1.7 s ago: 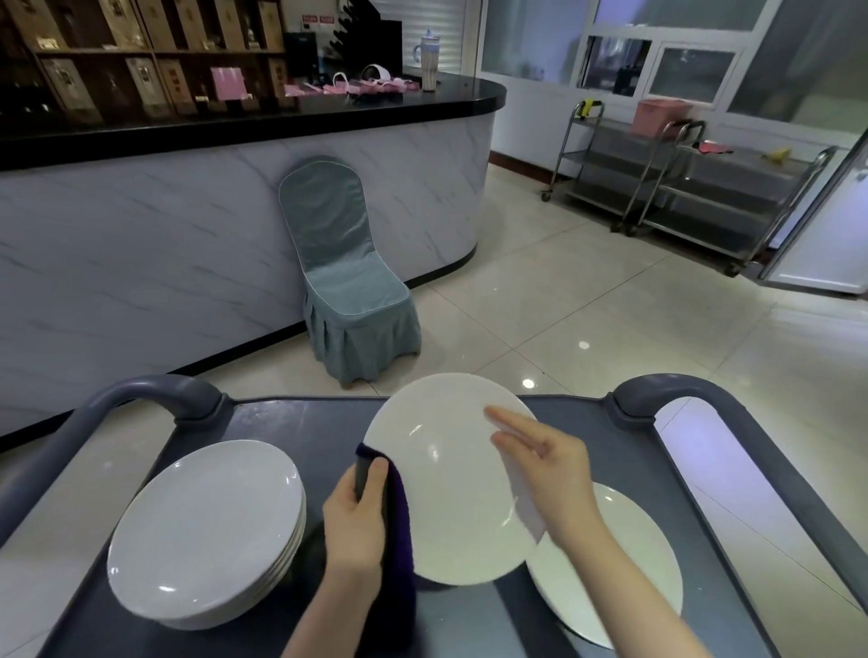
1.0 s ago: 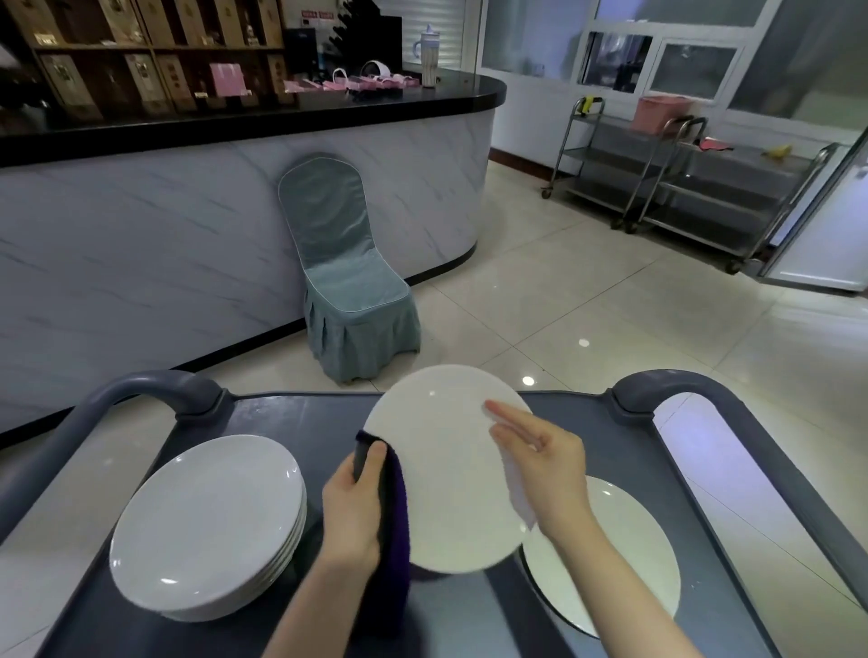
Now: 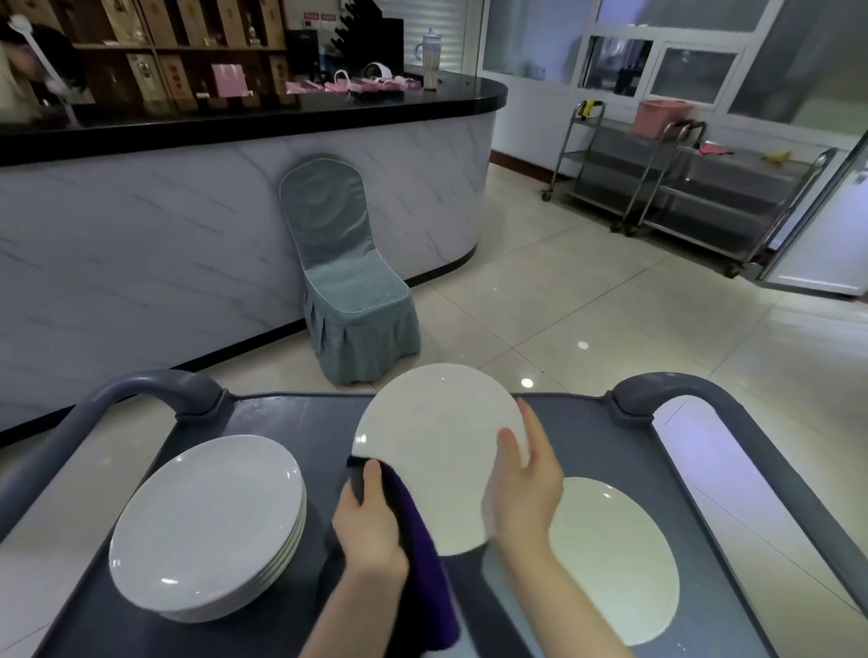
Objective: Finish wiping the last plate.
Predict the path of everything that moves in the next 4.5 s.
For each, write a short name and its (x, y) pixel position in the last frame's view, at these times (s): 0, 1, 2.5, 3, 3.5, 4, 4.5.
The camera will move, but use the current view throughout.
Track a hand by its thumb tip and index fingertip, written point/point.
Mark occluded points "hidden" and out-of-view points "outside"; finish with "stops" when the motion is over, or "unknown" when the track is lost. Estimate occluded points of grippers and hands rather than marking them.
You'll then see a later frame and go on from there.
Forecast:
white round plate: (439, 459) (432, 461) (471, 473) (475, 470) (472, 495) (496, 511) (484, 510)
dark grey and purple cloth: (403, 556) (401, 556) (418, 476) (415, 506) (408, 507) (368, 537) (373, 538)
left hand: (374, 462)/(390, 471) (375, 480)/(380, 492) (489, 459)/(495, 392) (497, 513)/(504, 439) (504, 497)/(512, 430) (428, 506)/(421, 446) (422, 480)/(424, 429)
right hand: (509, 431)/(515, 398) (498, 459)/(497, 428) (505, 436)/(509, 391) (518, 435)/(518, 397) (511, 448)/(511, 413) (553, 463)/(551, 430) (532, 450)/(527, 422)

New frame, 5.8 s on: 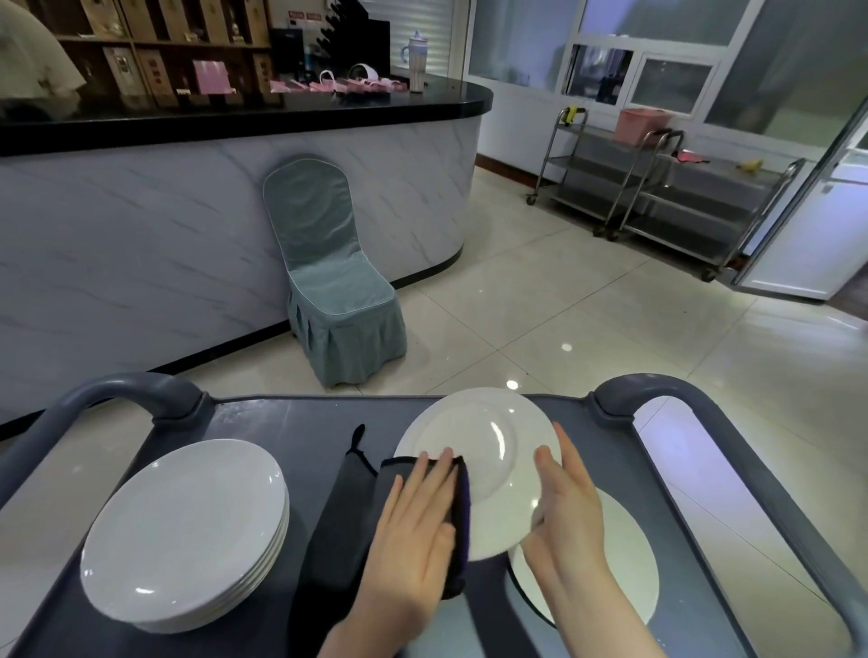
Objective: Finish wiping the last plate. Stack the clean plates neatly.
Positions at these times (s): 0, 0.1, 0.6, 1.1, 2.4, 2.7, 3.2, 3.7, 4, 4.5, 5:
white round plate: (477, 475) (473, 494) (465, 490) (472, 478) (294, 469) (235, 493) (204, 522) (205, 523) (188, 520) stops
white round plate: (589, 558) (589, 558) (589, 558) (589, 558) (589, 558) (589, 558) (589, 558) (589, 558) (589, 558) (589, 558) (570, 558)
dark grey and purple cloth: (369, 543) (367, 543) (359, 545) (351, 545) (347, 564) stops
left hand: (445, 524)/(458, 457) (421, 483)/(430, 436) (424, 517)/(438, 455) (424, 501)/(425, 445) (221, 486)/(209, 452) (144, 524)/(129, 482) (109, 564)/(85, 522) (117, 567)/(77, 532) (183, 513)/(177, 480) (467, 516)/(477, 495) (519, 557)/(518, 522)
right hand: (537, 455)/(543, 424) (524, 464)/(531, 431) (512, 449)/(512, 419) (517, 439)/(514, 408) (256, 533)/(244, 493) (294, 495)/(299, 452) (260, 531)/(268, 471) (257, 526)/(248, 470) (341, 505)/(324, 471) (560, 531)/(566, 497) (628, 588)/(635, 541)

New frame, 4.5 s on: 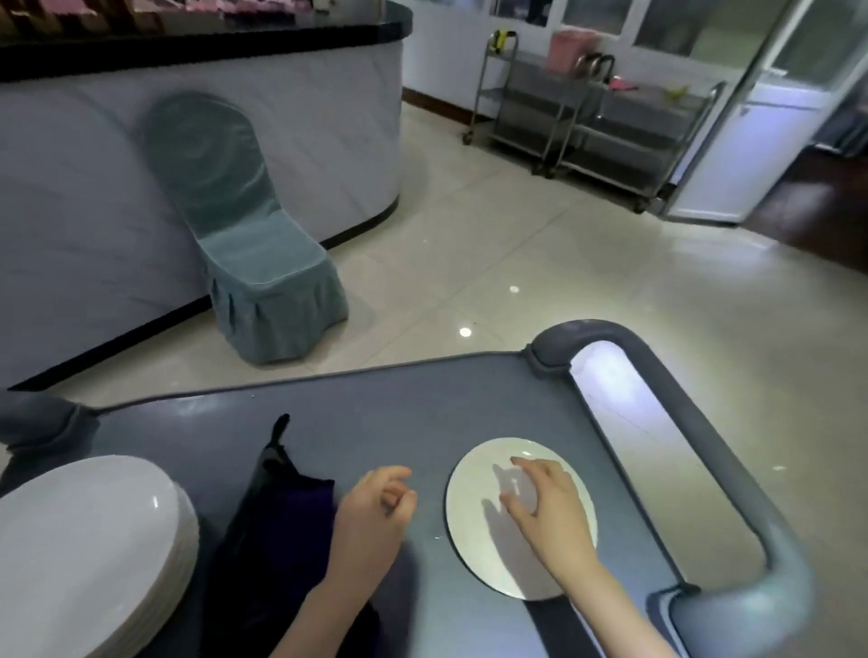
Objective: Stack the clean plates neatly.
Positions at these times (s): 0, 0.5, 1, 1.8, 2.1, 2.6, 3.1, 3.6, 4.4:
white round plate: (521, 517) (518, 518) (491, 515) (412, 541) (404, 539) (398, 509) (370, 532) (373, 516) (366, 539)
dark grey and purple cloth: (275, 556) (275, 556) (275, 556) (297, 579) (274, 577) (300, 564) (318, 543) (314, 554) (310, 542)
left hand: (404, 501)/(412, 479) (465, 528)/(462, 493) (431, 543)/(428, 500) (275, 521)/(263, 513) (247, 464)/(239, 475) (385, 532)/(395, 530) (410, 534)/(419, 468) (420, 590)/(427, 519) (406, 510)/(394, 444)
right hand: (503, 499)/(508, 462) (572, 540)/(578, 492) (542, 503)/(541, 475) (462, 493)/(444, 501) (466, 491)/(462, 460) (466, 473)/(461, 437) (440, 483)/(418, 465) (453, 471)/(434, 459) (425, 481)/(395, 483)

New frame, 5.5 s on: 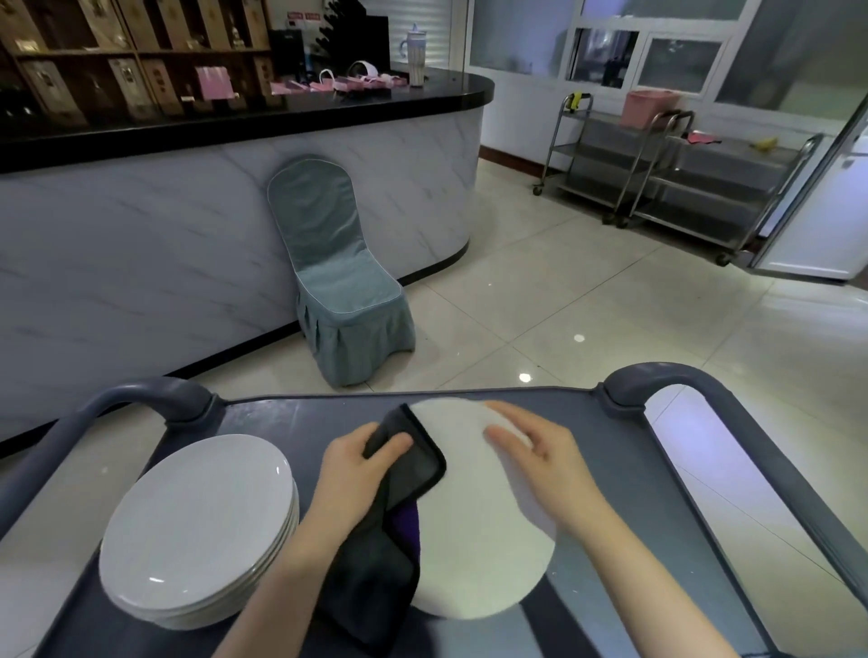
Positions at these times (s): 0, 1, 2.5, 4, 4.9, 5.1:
white round plate: (464, 507) (429, 473) (436, 550) (439, 530) (436, 471) (418, 451)
dark grey and purple cloth: (380, 522) (369, 509) (377, 501) (356, 508) (369, 520) (371, 540)
left hand: (405, 436)/(398, 453) (356, 429)/(364, 451) (424, 448)/(414, 462) (393, 453)/(388, 462) (362, 442)/(374, 453) (361, 465)/(369, 478)
right hand: (491, 423)/(473, 403) (486, 431)/(489, 411) (452, 451)/(428, 427) (463, 447)/(438, 430) (489, 411)/(475, 384) (486, 445)/(479, 411)

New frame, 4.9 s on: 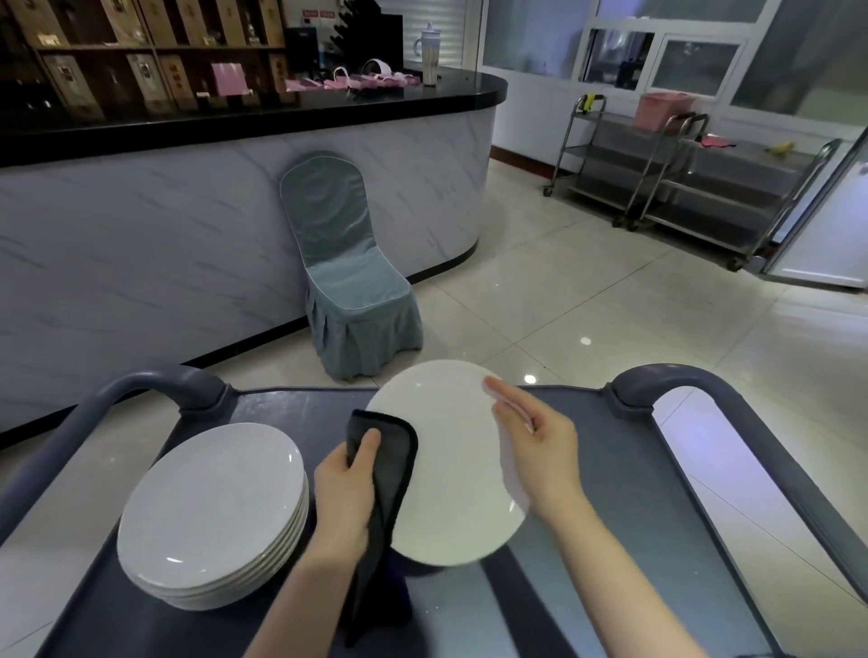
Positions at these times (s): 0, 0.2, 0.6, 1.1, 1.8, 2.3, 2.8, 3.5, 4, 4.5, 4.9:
white round plate: (446, 463) (429, 443) (443, 514) (428, 474) (448, 509) (427, 474) (429, 455) (460, 474) (456, 485) (444, 477) (451, 488)
dark grey and purple cloth: (380, 509) (381, 528) (363, 495) (369, 535) (375, 487) (370, 541) (356, 506) (391, 455) (391, 469) (383, 483) (385, 493)
left hand: (375, 433)/(386, 444) (373, 455)/(380, 469) (393, 433)/(394, 445) (374, 487)/(381, 498) (393, 439)/(397, 453) (374, 492)/(378, 501) (361, 434)/(371, 440) (437, 397)/(405, 350) (444, 400)/(435, 355) (471, 472)/(467, 398) (482, 502)/(479, 423)
right hand: (500, 405)/(488, 378) (497, 438)/(491, 405) (452, 439)/(433, 425) (495, 454)/(488, 428) (469, 434)/(449, 413) (485, 474)/(484, 443) (442, 516)/(435, 495) (462, 430)/(456, 456) (482, 427)/(473, 387) (485, 428)/(475, 395) (482, 438)/(472, 406)

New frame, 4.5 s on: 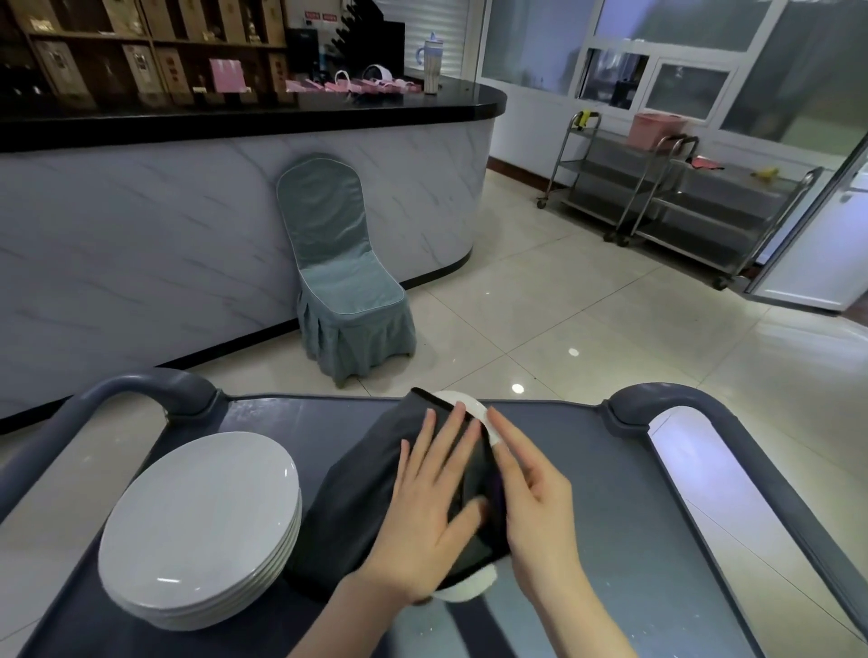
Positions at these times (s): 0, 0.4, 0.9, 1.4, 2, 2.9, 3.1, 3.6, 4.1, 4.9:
white round plate: (450, 498) (456, 508) (495, 491) (488, 485) (492, 466) (488, 501) (490, 492) (481, 497) (466, 519) (290, 481)
dark grey and purple cloth: (387, 502) (388, 513) (360, 522) (372, 514) (373, 529) (362, 508) (387, 536) (393, 530) (382, 523) (307, 592)
left hand: (477, 493)/(474, 417) (488, 524)/(485, 442) (430, 506)/(422, 440) (423, 484)/(409, 429) (454, 564)/(460, 478) (430, 499)/(434, 454) (467, 549)/(460, 467) (474, 537)/(479, 473) (465, 498)/(467, 442) (238, 493)/(242, 460)
right hand: (493, 447)/(484, 413) (489, 457)/(479, 424) (560, 440)/(555, 416) (553, 439)/(549, 417) (549, 445)/(556, 425) (548, 455)/(547, 431) (548, 456)/(548, 433) (534, 462)/(534, 435) (518, 471)/(514, 446) (255, 539)/(237, 500)

